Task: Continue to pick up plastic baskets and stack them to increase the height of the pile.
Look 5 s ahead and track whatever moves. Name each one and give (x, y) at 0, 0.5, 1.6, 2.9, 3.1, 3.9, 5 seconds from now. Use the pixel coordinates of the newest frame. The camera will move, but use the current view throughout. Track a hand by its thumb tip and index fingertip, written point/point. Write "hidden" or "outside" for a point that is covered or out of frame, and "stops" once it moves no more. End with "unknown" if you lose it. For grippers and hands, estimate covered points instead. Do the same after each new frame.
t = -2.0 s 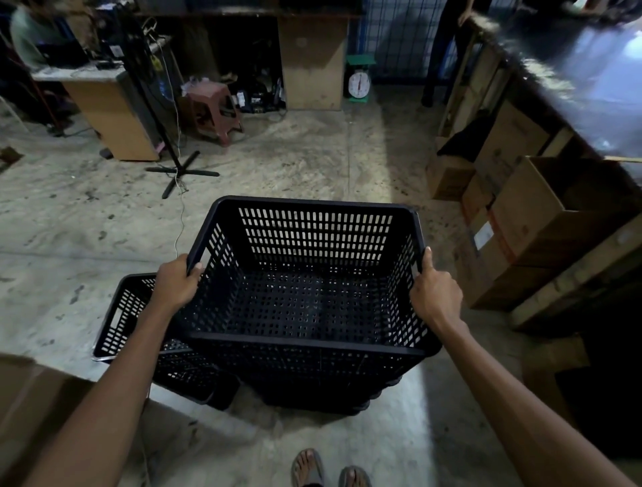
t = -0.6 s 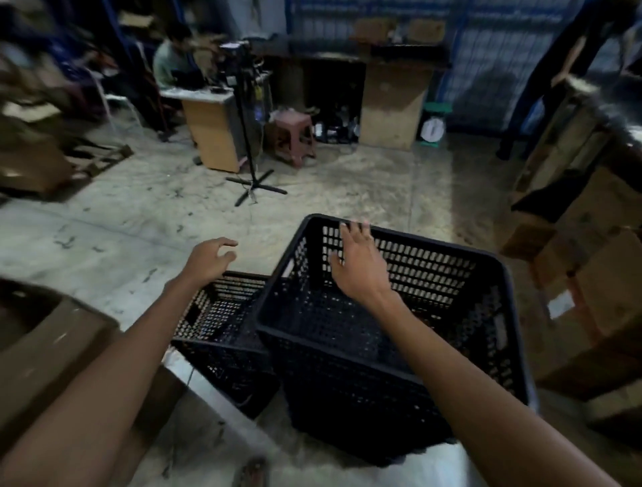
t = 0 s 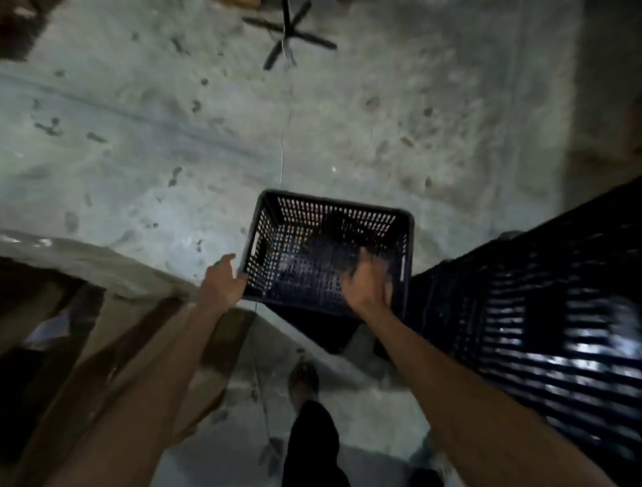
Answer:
left hand: (246, 272)/(232, 257) (254, 252)/(252, 247) unknown
right hand: (349, 267)/(365, 251) (401, 272)/(409, 269) unknown

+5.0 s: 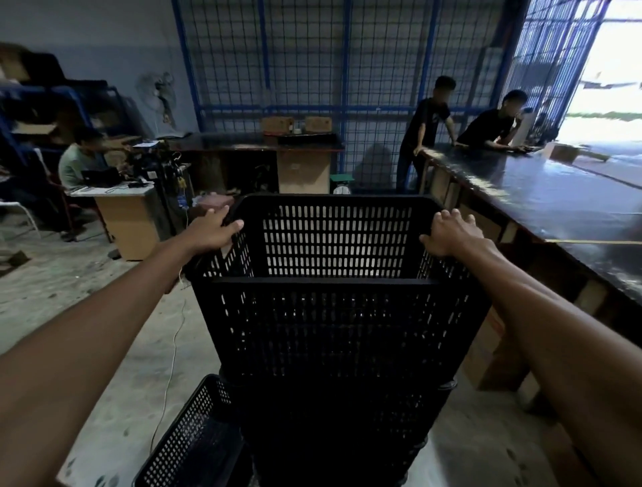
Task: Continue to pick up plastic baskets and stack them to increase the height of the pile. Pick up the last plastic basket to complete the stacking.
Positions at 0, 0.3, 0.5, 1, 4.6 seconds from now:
black perforated plastic basket: (336, 291) (336, 335) stops
black perforated plastic basket: (196, 442) (196, 442) (196, 442) (196, 442) (344, 176)
left hand: (241, 222)/(229, 207) (138, 204)/(132, 203) (67, 266)/(65, 275) (110, 443)/(108, 460) unknown
right hand: (422, 234)/(441, 213) (245, 180)/(258, 167) (110, 226)/(125, 219) (161, 395)/(172, 393) (534, 63)/(555, 55)

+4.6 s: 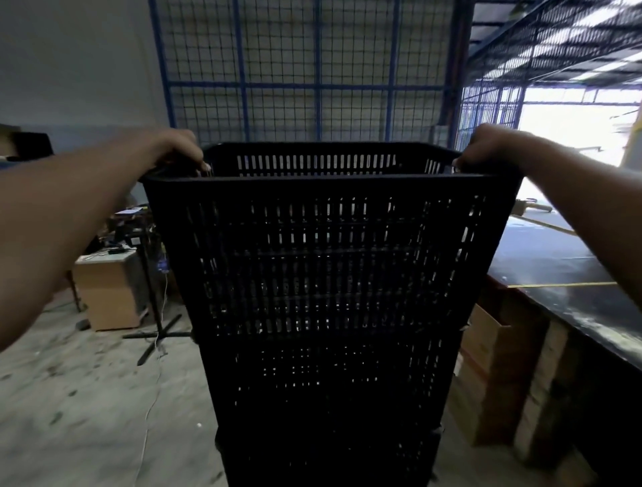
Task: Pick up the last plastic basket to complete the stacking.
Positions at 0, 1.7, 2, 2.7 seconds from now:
black perforated plastic basket: (329, 246) hidden (326, 255) (327, 259)

